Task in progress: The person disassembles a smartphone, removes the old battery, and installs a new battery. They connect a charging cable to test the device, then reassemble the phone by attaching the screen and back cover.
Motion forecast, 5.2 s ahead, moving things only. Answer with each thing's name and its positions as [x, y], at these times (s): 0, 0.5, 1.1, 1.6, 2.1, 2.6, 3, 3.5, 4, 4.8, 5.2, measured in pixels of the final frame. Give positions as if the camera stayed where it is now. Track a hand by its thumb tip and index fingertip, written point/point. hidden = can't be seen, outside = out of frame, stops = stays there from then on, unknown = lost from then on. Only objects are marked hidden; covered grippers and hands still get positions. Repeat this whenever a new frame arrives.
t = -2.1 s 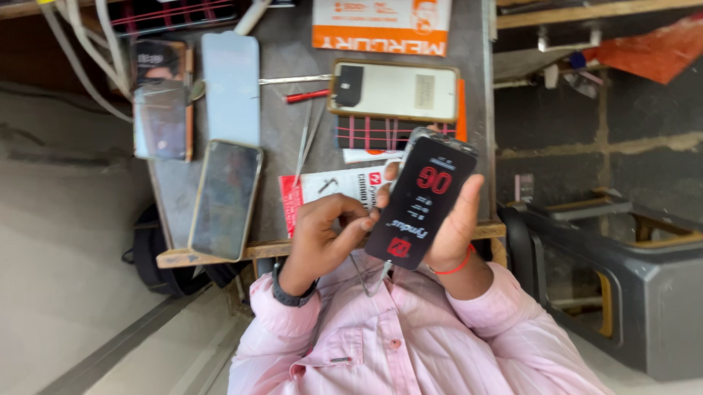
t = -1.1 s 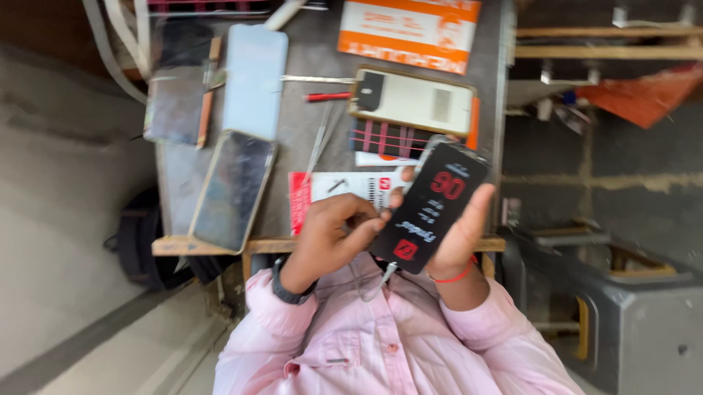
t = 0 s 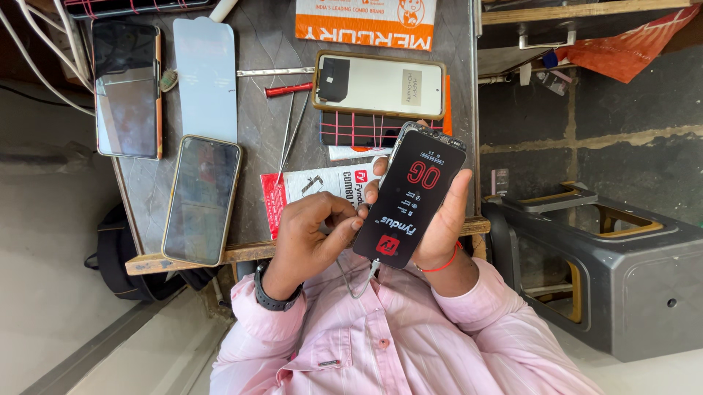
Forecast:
right hand: [474, 170]/[398, 147] [474, 167]/[397, 145] [475, 169]/[396, 154] [476, 170]/[400, 147] [475, 172]/[399, 150] [477, 171]/[400, 149] [477, 172]/[396, 155] [477, 168]/[386, 163] stops

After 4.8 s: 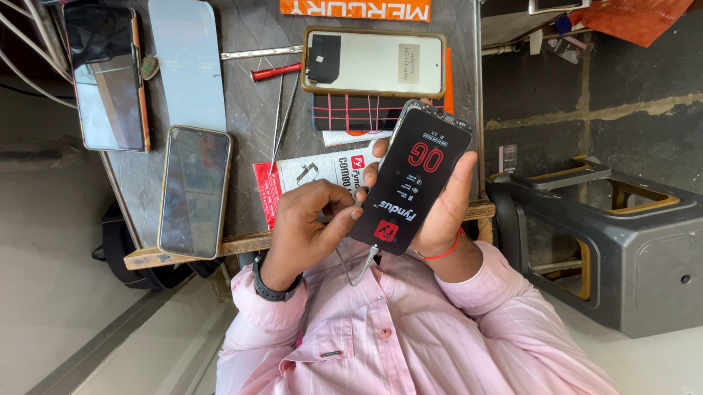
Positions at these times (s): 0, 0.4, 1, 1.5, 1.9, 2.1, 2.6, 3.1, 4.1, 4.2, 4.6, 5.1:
replacement phone screen with green backing: [411, 182] [412, 183] [413, 183] [413, 183] [410, 182] [410, 182] [420, 173] [422, 173] [349, 205] [350, 209] [348, 211] [352, 205]
phone chassis with battery and circuit board: [442, 113] [443, 114] [446, 115] [445, 115] [441, 114] [441, 113] [462, 117] [460, 117] [398, 192] stops
white charging cable: [354, 283] [353, 283] [354, 284] [355, 284] [354, 284] [354, 283] hidden hidden [367, 298] [368, 297] [367, 296] [366, 291]
left hand: [358, 209]/[347, 206] [360, 211]/[343, 213] [360, 210]/[343, 213] [361, 210]/[344, 214] [361, 210]/[343, 214] [361, 210]/[343, 214] [410, 243]/[392, 198] [408, 240]/[387, 179] [337, 275]/[328, 195] [336, 284]/[329, 203] [333, 287]/[332, 202] [335, 279]/[336, 196]
right hand: [481, 152]/[386, 150] [483, 154]/[387, 147] [485, 154]/[387, 154] [484, 153]/[385, 154] [480, 152]/[385, 145] [479, 150]/[388, 141] [487, 153]/[413, 120] [495, 165]/[417, 123] [423, 174]/[406, 141] [423, 172]/[411, 146] [421, 174]/[408, 149] [416, 174]/[413, 140]

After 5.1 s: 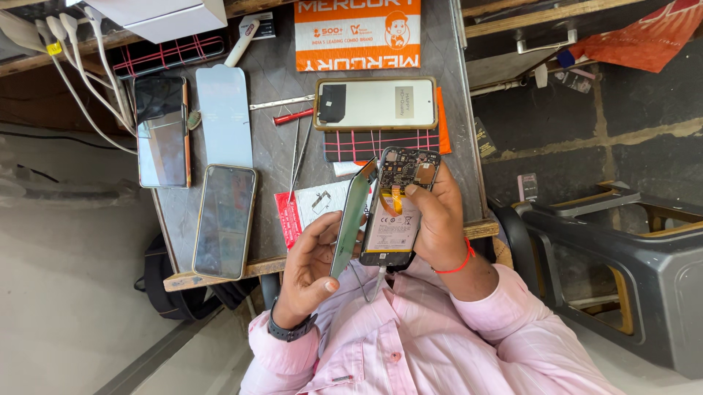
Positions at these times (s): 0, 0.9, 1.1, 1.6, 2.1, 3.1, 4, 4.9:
replacement phone screen with green backing: [351, 218] [358, 221] [357, 219] [363, 213] [371, 215] [383, 215] [381, 209] [401, 207]
phone chassis with battery and circuit board: [399, 208] [397, 210] [394, 208] [396, 213] [410, 183] [422, 162] [421, 166] [406, 150]
left hand: [336, 283]/[339, 213] [343, 288]/[343, 215] [343, 285]/[338, 213] [351, 288]/[342, 213] [365, 275]/[333, 213] [374, 273]/[341, 210] [377, 263]/[342, 203] [392, 262]/[374, 207]
right hand: [410, 190]/[404, 161] [398, 187]/[397, 165] [397, 182]/[389, 160] [396, 188]/[394, 166] [399, 185]/[392, 160] [417, 166]/[405, 161] [456, 155]/[403, 150] [474, 201]/[414, 144]

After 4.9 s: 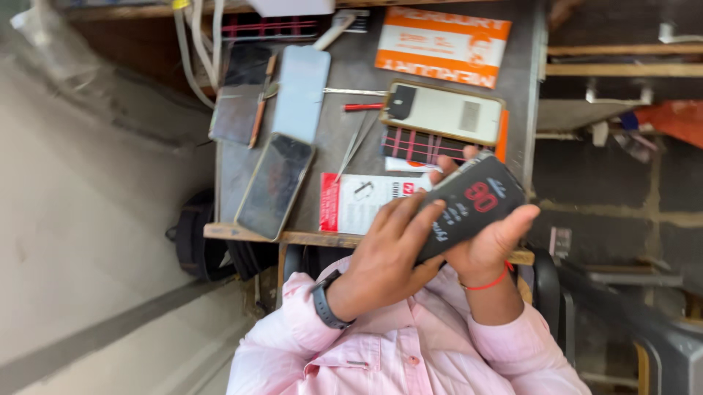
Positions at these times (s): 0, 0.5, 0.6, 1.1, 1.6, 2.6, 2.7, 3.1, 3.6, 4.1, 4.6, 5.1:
replacement phone screen with green backing: [461, 208] [468, 209] [473, 209] [470, 203] [468, 205] [463, 208] [462, 206] [449, 204] [428, 212] [405, 202] [406, 213] [415, 216]
phone chassis with battery and circuit board: [479, 157] [491, 162] hidden hidden hidden [505, 179] [505, 178] [490, 186] [463, 210] [437, 197] [451, 178] [460, 166]
white charging cable: hidden [402, 252] [409, 247] [404, 242] [403, 244] hidden hidden hidden hidden [357, 297] stops
left hand: [438, 260]/[438, 200] [418, 260]/[382, 202] [404, 254]/[383, 210] [411, 241]/[404, 229] [408, 241]/[404, 232] [444, 261]/[432, 188] [442, 258]/[428, 185] [434, 247]/[420, 181] [416, 253]/[400, 184] [397, 254]/[374, 187] [400, 256]/[374, 185] [405, 261]/[379, 184]
right hand: [540, 214]/[483, 155] [556, 208]/[485, 166] [562, 209]/[491, 169] [565, 208]/[495, 161] [566, 207]/[491, 158] [543, 209]/[469, 157] [547, 204]/[466, 160] [530, 188]/[463, 152] [488, 189]/[465, 154] [463, 193]/[485, 147] [448, 202]/[450, 185] [457, 205]/[450, 177]

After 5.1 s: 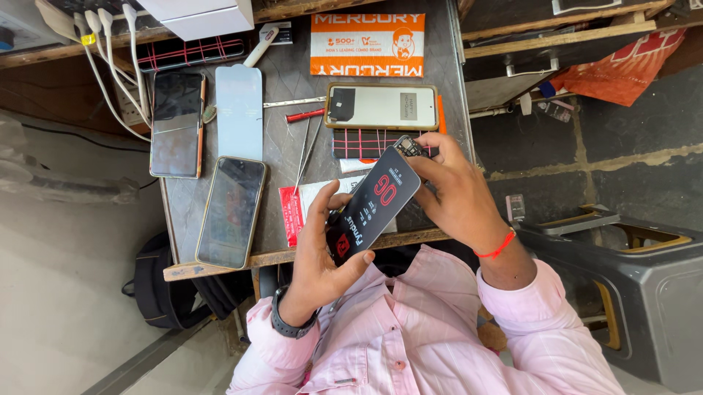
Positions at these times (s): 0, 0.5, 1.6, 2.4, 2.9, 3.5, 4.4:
phone chassis with battery and circuit board: [409, 150] [413, 145] [418, 143] [420, 148] [420, 145] [422, 150] [425, 158]
right hand: [414, 188]/[401, 162] [412, 186]/[405, 162] [406, 173]/[407, 162] [404, 172]/[404, 163] [407, 173]/[406, 161] [405, 175]/[405, 163] [408, 180]/[407, 166]

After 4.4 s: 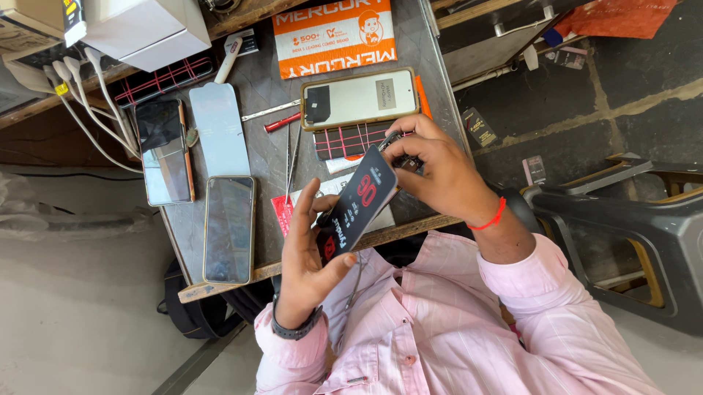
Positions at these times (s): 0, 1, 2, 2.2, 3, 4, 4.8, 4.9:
replacement phone screen with green backing: [357, 206] [279, 217] [343, 238] [361, 241] [397, 222] [411, 219] [407, 233] [410, 235]
phone chassis with battery and circuit board: [400, 153] [375, 154] [360, 184] stops
red and white Combo LCD packet: [319, 200] [319, 200] [319, 200] [319, 200] [319, 200] [307, 222] [303, 238] [306, 247]
left hand: [356, 257]/[313, 182] [275, 273]/[264, 200] [303, 264]/[368, 239] [320, 271]/[378, 237] [361, 247]/[372, 213] [282, 215]/[269, 210] [270, 258]/[271, 253] [273, 264]/[276, 259]
right hand: [389, 176]/[386, 162] [412, 145]/[410, 121] [447, 168]/[412, 164] [418, 192]/[397, 185] [399, 231]/[396, 196] [414, 231]/[410, 175] [408, 244]/[398, 182] [412, 246]/[401, 186]

